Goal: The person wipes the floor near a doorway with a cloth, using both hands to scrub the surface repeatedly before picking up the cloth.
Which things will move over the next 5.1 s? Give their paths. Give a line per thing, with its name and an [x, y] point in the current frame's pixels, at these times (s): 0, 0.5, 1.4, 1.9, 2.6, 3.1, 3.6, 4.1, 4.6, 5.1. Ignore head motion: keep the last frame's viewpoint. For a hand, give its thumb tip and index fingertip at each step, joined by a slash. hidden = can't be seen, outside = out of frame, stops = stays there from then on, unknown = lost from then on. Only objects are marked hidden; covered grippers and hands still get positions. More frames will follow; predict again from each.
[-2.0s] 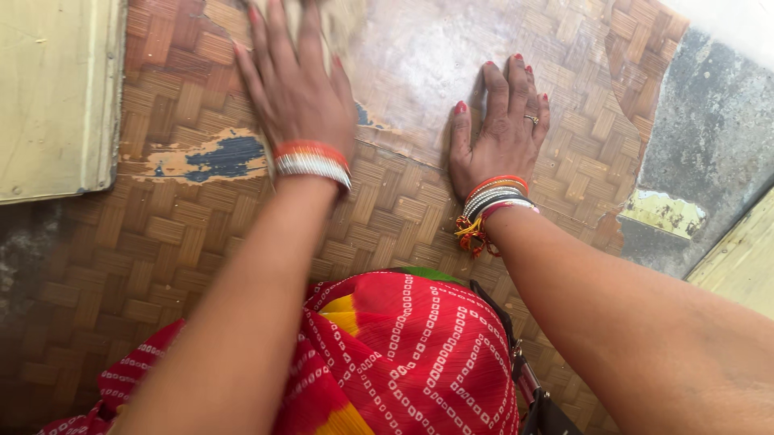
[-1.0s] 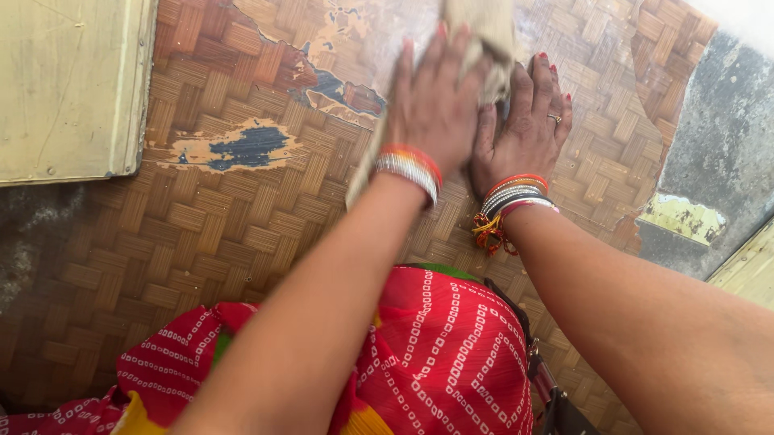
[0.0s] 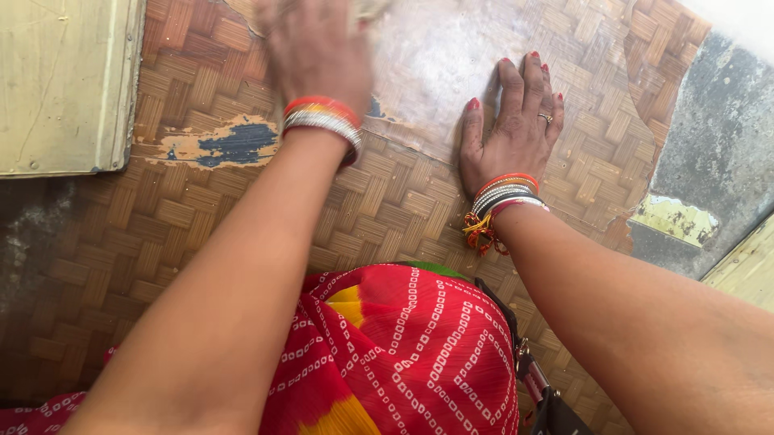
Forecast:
beige cleaning cloth: [363, 10] [465, 39] [467, 50] [469, 57] [469, 63] [390, 57] [426, 49] [459, 41] [472, 65] [453, 92]
left hand: [361, 36]/outside [447, 69]/[454, 24] [364, 33]/[353, 15] [454, 82]/[464, 42] [450, 91]/[460, 43] [402, 100]/[403, 53] [332, 38]/[327, 54] [430, 53]/[427, 52] [477, 98]/[466, 53] [391, 104]/[375, 45]
right hand: [474, 107]/[505, 63] [470, 110]/[503, 65] [473, 107]/[505, 63] [476, 107]/[509, 61] [477, 111]/[509, 65] [477, 108]/[509, 62] [479, 105]/[513, 60] [477, 107]/[509, 63] [475, 102]/[517, 61] [478, 107]/[521, 49]

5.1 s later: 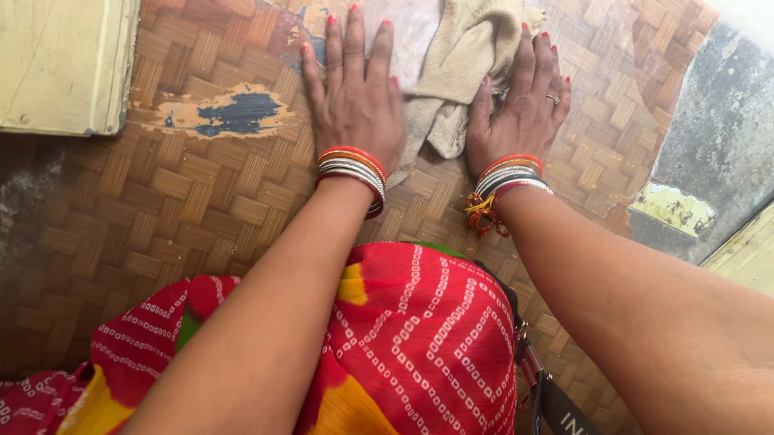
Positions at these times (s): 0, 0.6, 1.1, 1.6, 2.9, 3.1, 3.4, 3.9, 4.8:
beige cleaning cloth: [460, 70] [469, 94] [587, 172] [570, 155] [530, 150] [519, 148] [498, 128] [514, 125] [472, 156]
left hand: [398, 81]/[384, 19] [420, 126]/[388, 31] [401, 173]/[391, 66] [366, 198]/[374, 102] [314, 189]/[359, 139] [341, 164]/[357, 137] [369, 161]/[408, 58] [347, 151]/[421, 30] [365, 173]/[442, 36]
right hand: [485, 86]/[529, 26] [405, 154]/[434, 82] [529, 190]/[580, 162] [542, 207]/[567, 166] [510, 218]/[545, 176] [506, 211]/[540, 168] [489, 202]/[519, 150] [496, 201]/[527, 150] [428, 205]/[479, 179]

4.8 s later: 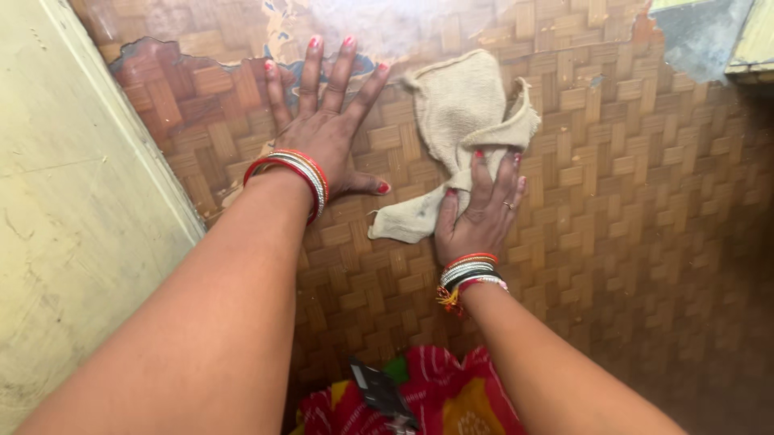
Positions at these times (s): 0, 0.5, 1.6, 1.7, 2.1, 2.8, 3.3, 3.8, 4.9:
beige cleaning cloth: [466, 130] [471, 130] [453, 256] [463, 261] [458, 279] [373, 206] [292, 178] [468, 212] [496, 205]
left hand: [388, 198]/[388, 62] [388, 193]/[382, 66] [400, 219]/[373, 172] [415, 239]/[391, 185] [448, 318]/[457, 275] [423, 269]/[413, 212] [371, 214]/[321, 168] [462, 257]/[487, 230] [456, 229]/[460, 211]
right hand: [451, 191]/[481, 149] [454, 191]/[486, 146] [475, 297]/[465, 259] [483, 305]/[474, 267] [461, 319]/[470, 264] [462, 331]/[479, 275] [466, 330]/[468, 262] [493, 316]/[501, 258] [504, 341]/[517, 286]

